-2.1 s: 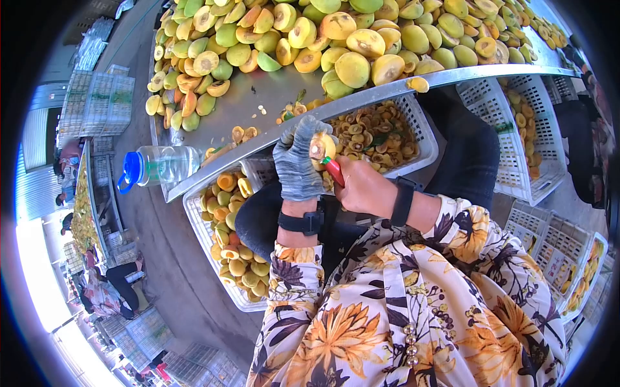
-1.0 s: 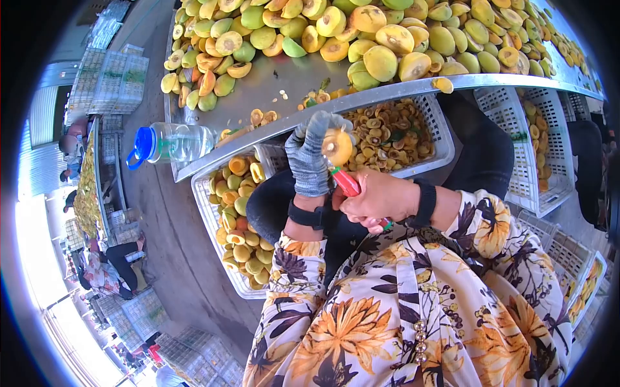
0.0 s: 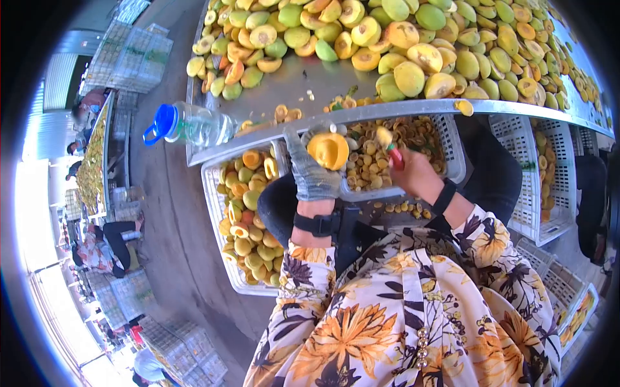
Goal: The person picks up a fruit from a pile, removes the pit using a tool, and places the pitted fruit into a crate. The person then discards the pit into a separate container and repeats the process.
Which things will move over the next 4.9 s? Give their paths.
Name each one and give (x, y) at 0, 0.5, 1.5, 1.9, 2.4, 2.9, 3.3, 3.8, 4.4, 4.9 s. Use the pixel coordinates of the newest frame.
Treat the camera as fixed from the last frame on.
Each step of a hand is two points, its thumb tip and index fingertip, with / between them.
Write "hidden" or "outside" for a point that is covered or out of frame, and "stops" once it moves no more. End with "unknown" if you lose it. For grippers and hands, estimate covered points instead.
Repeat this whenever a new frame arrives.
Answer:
red-handled pitting tool: (394, 155) (396, 158) (402, 166) (437, 147) (467, 145) (411, 138) (404, 158) (405, 167) (387, 165) (397, 167)
yellow peach half: (328, 151) (239, 225) hidden hidden hidden hidden hidden hidden hidden hidden
large yellow peach half: (409, 78) (409, 78) (409, 78) (404, 76) (392, 88) (374, 136) (363, 139) (383, 139) (372, 137) (382, 136)
peach pit: hidden hidden hidden hidden hidden (387, 138) (370, 139) (394, 140) (377, 138) (390, 136)
left hand: (285, 131)/(322, 124) (202, 220)/(230, 203) (394, 153)/(394, 134) (417, 89)/(407, 54) (400, 66)/(401, 68) (360, 115)/(372, 110) (346, 124)/(357, 116) (374, 130)/(373, 119) (363, 121)/(363, 113) (372, 124)/(374, 115)
right hand: (390, 166)/(396, 160) (387, 173)/(392, 164) (408, 173)/(409, 161) (440, 158)/(444, 151) (449, 156)/(463, 128) (390, 154)/(400, 134) (400, 176)/(406, 152) (400, 183)/(405, 168) (386, 184)/(390, 170) (392, 185)/(394, 167)

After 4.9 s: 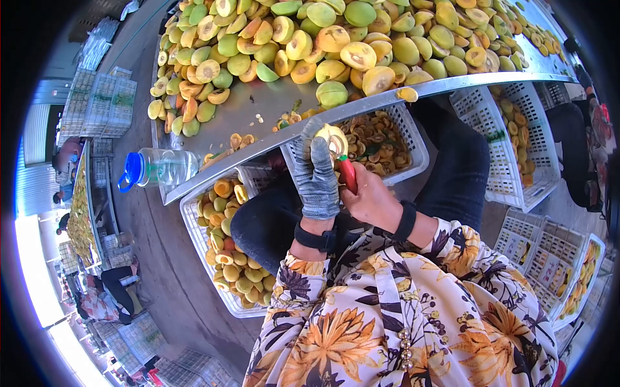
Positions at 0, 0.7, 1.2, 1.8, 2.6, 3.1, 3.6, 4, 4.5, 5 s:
red-handled pitting tool: (347, 172) (344, 151) (330, 165) (347, 175) (329, 190) (326, 198) (323, 202) (323, 202) (333, 184) (345, 162)
large yellow peach half: (331, 144) (320, 179) (300, 162) (333, 152) (311, 167) (312, 177) (307, 180) (315, 174) (306, 172) (251, 199)
peach pit: (330, 144) (320, 179) (302, 161) (333, 153) (310, 168) (306, 178) (302, 182) (308, 178) (319, 156) hidden
left hand: (307, 138)/(313, 127) (287, 131)/(331, 141) (275, 151)/(288, 141) (314, 143)/(315, 129) (294, 146)/(307, 139) (302, 149)/(316, 145) (295, 159)/(311, 153) (296, 154)/(308, 148) (275, 155)/(289, 147) (219, 192)/(241, 174)
right hand: (345, 191)/(344, 173) (331, 176)/(332, 150) (318, 181)/(327, 172) (344, 191)/(346, 177) (327, 211)/(325, 204) (329, 221)/(326, 213) (324, 233)/(320, 228) (325, 231)/(318, 227) (330, 216)/(322, 209) (334, 190)/(333, 182)

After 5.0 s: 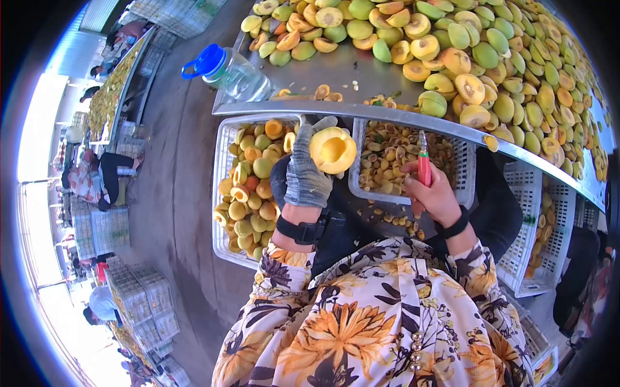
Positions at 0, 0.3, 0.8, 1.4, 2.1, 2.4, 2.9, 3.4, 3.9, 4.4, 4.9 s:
red-handled pitting tool: (424, 166) (429, 191) (434, 191) (462, 166) (412, 102) (444, 61) (409, 120) (406, 169) (400, 178) (407, 168) (407, 170)
large yellow peach half: (332, 150) (236, 198) hidden hidden hidden hidden hidden hidden hidden hidden hidden
green-yellow peach half: (432, 106) (432, 106) (432, 106) (414, 90) (397, 120) (364, 106) (384, 134) (392, 142) (391, 150) (401, 143) (397, 143)
green peach half: (434, 98) (434, 98) (434, 98) (411, 86) (399, 117) (419, 86) (360, 56) stops
peach pit: hidden hidden hidden hidden hidden (364, 102) (386, 133) (395, 141) (394, 150) (405, 140) (402, 143)
left hand: (301, 126)/(330, 122) (218, 188)/(227, 179) (339, 111)/(337, 96) (415, 74)/(417, 76) (380, 96)/(390, 98) (341, 80)/(374, 90) (391, 122)/(403, 126) (378, 109)/(399, 118) (398, 107)/(411, 132) (384, 110)/(405, 118) (393, 103)/(413, 116)
right hand: (403, 185)/(404, 177) (418, 205)/(421, 199) (424, 202)/(435, 187) (446, 172)/(463, 153) (399, 134)/(410, 96) (438, 69)/(428, 71) (392, 138)/(404, 114) (397, 184)/(405, 171) (399, 191)/(401, 181) (401, 183)/(405, 172) (405, 184)/(406, 175)

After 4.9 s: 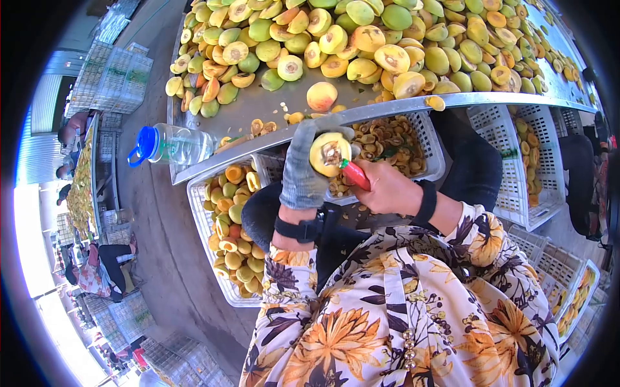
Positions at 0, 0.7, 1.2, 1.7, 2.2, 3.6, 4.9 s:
red-handled pitting tool: (354, 173) (338, 194) (361, 170) (344, 221) (369, 180) (365, 171) (351, 181)
green-yellow peach half: (330, 154) (327, 171) (304, 153) (305, 156) hidden hidden hidden
orange-blushed peach half: (322, 96) (322, 96) (322, 96) (322, 96) (322, 96) (358, 140) (341, 157)
peach pit: (331, 154) (320, 172) hidden hidden hidden hidden hidden
peach pit: hidden hidden hidden hidden hidden (356, 142) (333, 158)
left hand: (304, 121)/(333, 122) (317, 135)/(337, 145) (261, 138)/(296, 129) (275, 137)/(297, 132) (218, 217)/(219, 208) (346, 127)/(343, 117) (331, 133)/(341, 129)
right hand: (356, 187)/(354, 178) (337, 227)/(330, 222) (367, 175)/(370, 168) (350, 247)/(347, 242) (368, 199)/(369, 184) (364, 187)/(367, 175) (351, 214)/(346, 208)

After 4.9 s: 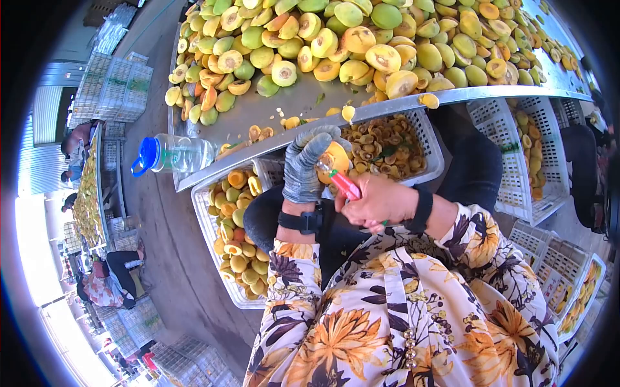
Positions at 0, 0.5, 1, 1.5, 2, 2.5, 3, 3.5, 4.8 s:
red-handled pitting tool: (344, 184) (352, 199) (377, 176) (403, 180) (384, 125) (356, 159) (357, 178) (347, 166) (338, 185)
orange-blushed peach half: (333, 161) (308, 150) hidden hidden hidden hidden hidden hidden hidden
pale green peach half: (284, 74) (284, 74) (284, 74) (287, 71) (350, 122) (325, 149) (345, 150) (333, 142) (320, 165)
peach pit: (325, 162) (330, 177) hidden hidden hidden hidden hidden hidden hidden
peach pit: hidden hidden hidden hidden hidden (325, 151) (343, 153) (333, 142) (315, 168)
left hand: (321, 138)/(333, 132) (286, 131)/(297, 128) (230, 210)/(226, 206) (290, 72)/(272, 63) (354, 125)/(344, 103) (299, 141)/(314, 131) (327, 138)/(333, 131) (308, 129)/(321, 121) (311, 128)/(330, 141)
right hand: (345, 216)/(341, 210) (362, 233)/(350, 229) (384, 190)/(387, 180) (401, 191)/(408, 183) (368, 139)/(380, 108) (347, 172)/(356, 158) (357, 194)/(357, 181) (345, 186)/(345, 171) (346, 200)/(342, 190)

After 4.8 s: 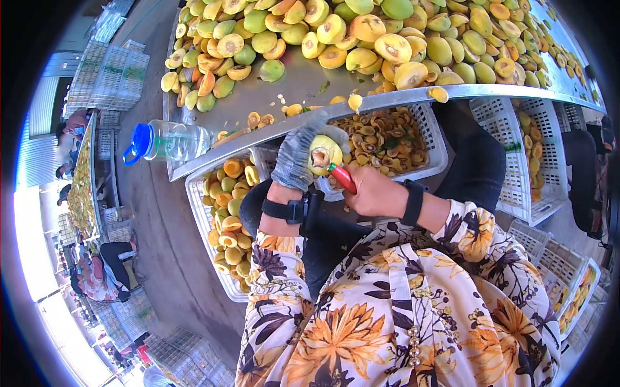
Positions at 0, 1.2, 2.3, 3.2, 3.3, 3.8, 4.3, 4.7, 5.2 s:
red-handled pitting tool: (342, 177) (331, 193) (385, 162) (414, 160) (416, 139) (366, 116) (357, 159) (356, 175) (353, 183)
pale green peach half: (325, 155) (321, 164) (221, 218) hidden hidden hidden hidden hidden hidden
golden peach half: (332, 58) (332, 58) (332, 58) (335, 68) (332, 73) (336, 135) (334, 136) (338, 158) (334, 167)
peach pit: (320, 158) (313, 170) hidden hidden hidden hidden hidden hidden hidden
left hand: (317, 115)/(335, 130) (307, 138)/(317, 129) (210, 204)/(216, 199) (339, 72)/(331, 65) (338, 80)/(331, 73) (305, 112)/(335, 106) (305, 124)/(319, 112) (323, 130)/(336, 127) (328, 134)/(333, 136)
right hand: (349, 193)/(346, 183) (336, 220)/(324, 217) (395, 171)/(393, 161) (409, 172)/(410, 160) (404, 154)/(406, 138) (347, 135)/(345, 123) (354, 176)/(357, 163) (360, 193)/(358, 184) (363, 198)/(355, 186)

